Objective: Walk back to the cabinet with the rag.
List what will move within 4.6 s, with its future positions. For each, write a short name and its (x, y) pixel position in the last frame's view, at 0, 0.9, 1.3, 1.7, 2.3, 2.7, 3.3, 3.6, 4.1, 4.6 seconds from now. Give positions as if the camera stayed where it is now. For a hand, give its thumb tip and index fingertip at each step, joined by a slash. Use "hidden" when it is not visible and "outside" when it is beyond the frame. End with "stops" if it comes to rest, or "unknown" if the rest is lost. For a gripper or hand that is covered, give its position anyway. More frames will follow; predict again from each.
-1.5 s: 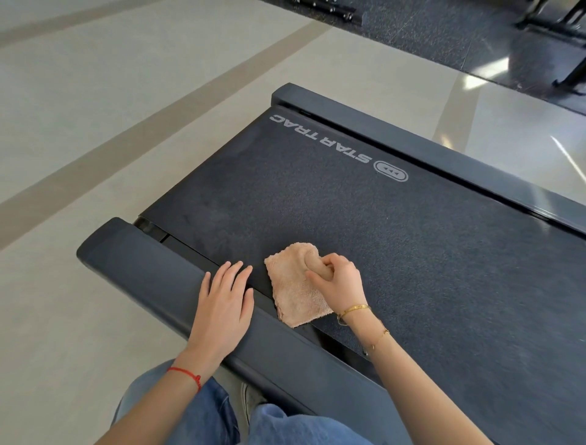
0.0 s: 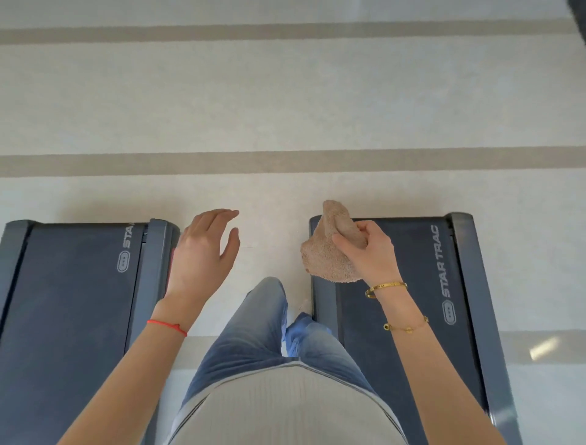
tan rag: (330, 248) (133, 40) outside outside outside outside outside outside outside outside
left hand: (230, 232)/(233, 215) (23, 46)/(22, 37) outside outside outside outside outside outside outside outside
right hand: (334, 234)/(346, 227) (127, 24)/(139, 20) outside outside outside outside outside outside outside outside

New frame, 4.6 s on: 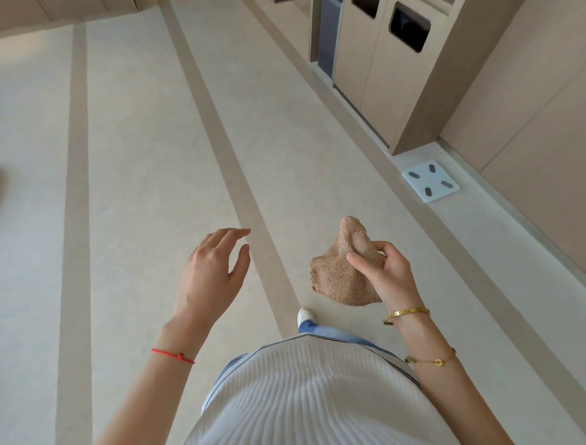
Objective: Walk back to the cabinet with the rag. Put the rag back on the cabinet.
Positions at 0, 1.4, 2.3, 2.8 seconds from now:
tan rag: (344, 268) (345, 21) outside outside
left hand: (242, 248)/(245, 235) outside outside outside
right hand: (347, 254)/(359, 248) (347, 13)/(355, 16) outside outside

